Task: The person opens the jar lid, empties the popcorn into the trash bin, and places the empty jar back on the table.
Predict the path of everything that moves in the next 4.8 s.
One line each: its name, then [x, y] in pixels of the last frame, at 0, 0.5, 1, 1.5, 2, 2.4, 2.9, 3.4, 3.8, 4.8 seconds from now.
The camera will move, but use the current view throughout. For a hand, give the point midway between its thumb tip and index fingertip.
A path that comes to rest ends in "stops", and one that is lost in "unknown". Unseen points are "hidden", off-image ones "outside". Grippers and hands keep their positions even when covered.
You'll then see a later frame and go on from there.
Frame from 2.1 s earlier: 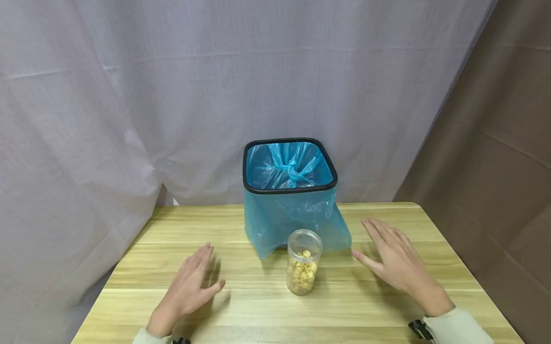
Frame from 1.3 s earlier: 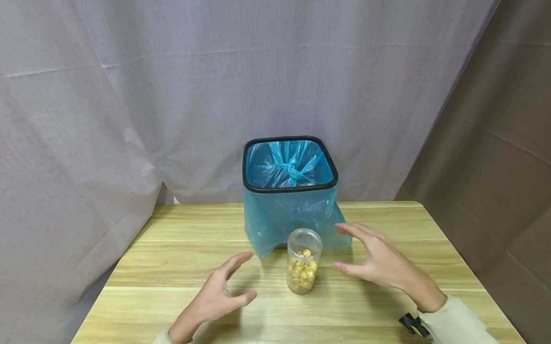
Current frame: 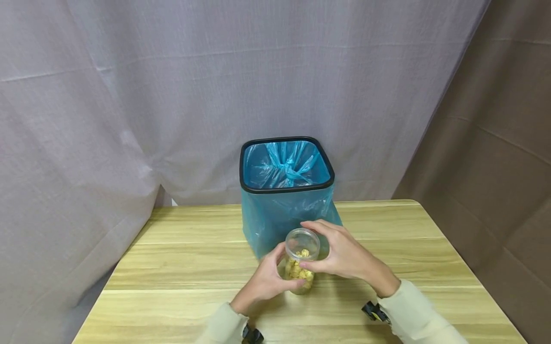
clear plastic jar: [300, 264] [300, 264] [296, 263] [291, 263] [288, 267] [286, 270] [285, 272] [285, 270] [282, 269] [279, 269]
clear round jar lid: [302, 243] [302, 244] [303, 247] [303, 251] [304, 258] [303, 262] [301, 265] [301, 260] [298, 258] [294, 260]
yellow popcorn: [300, 271] [298, 269] [292, 267] [281, 269] [278, 272] [276, 276] [276, 276] [275, 275] [273, 273] [270, 274]
left hand: [310, 258] [316, 258] [312, 262] [303, 263] [299, 269] [296, 272] [295, 273] [295, 270] [293, 270] [291, 273]
right hand: [310, 244] [307, 245] [307, 248] [306, 253] [308, 260] [306, 265] [305, 269] [306, 260] [306, 256] [302, 255]

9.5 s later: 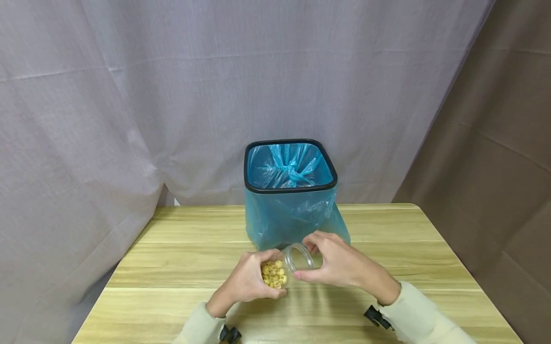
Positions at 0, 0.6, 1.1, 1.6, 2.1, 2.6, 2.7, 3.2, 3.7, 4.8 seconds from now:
clear plastic jar: [283, 269] [282, 270] [275, 271] [258, 270] [244, 269] [235, 265] [230, 263] [211, 234] [209, 191] [227, 154]
clear round jar lid: [299, 260] [301, 263] [315, 258] [320, 274] [322, 289] stops
yellow popcorn: [274, 274] [274, 276] [265, 277] [249, 276] [236, 276] [228, 273] [224, 270] [204, 242] [200, 198] [216, 157]
left hand: [295, 272] [295, 275] [287, 277] [271, 272] [259, 271] [249, 267] [246, 264] [227, 237] [222, 200] [231, 161]
right hand: [307, 258] [308, 264] [319, 261] [326, 272] [329, 285] [328, 280] [328, 269] [346, 197] [334, 163] unknown

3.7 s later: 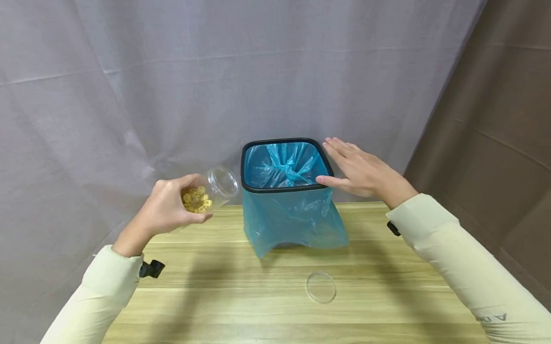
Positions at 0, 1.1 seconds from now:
clear plastic jar: [206, 192] [223, 154]
yellow popcorn: [196, 199] [212, 158]
left hand: [219, 200] [227, 162]

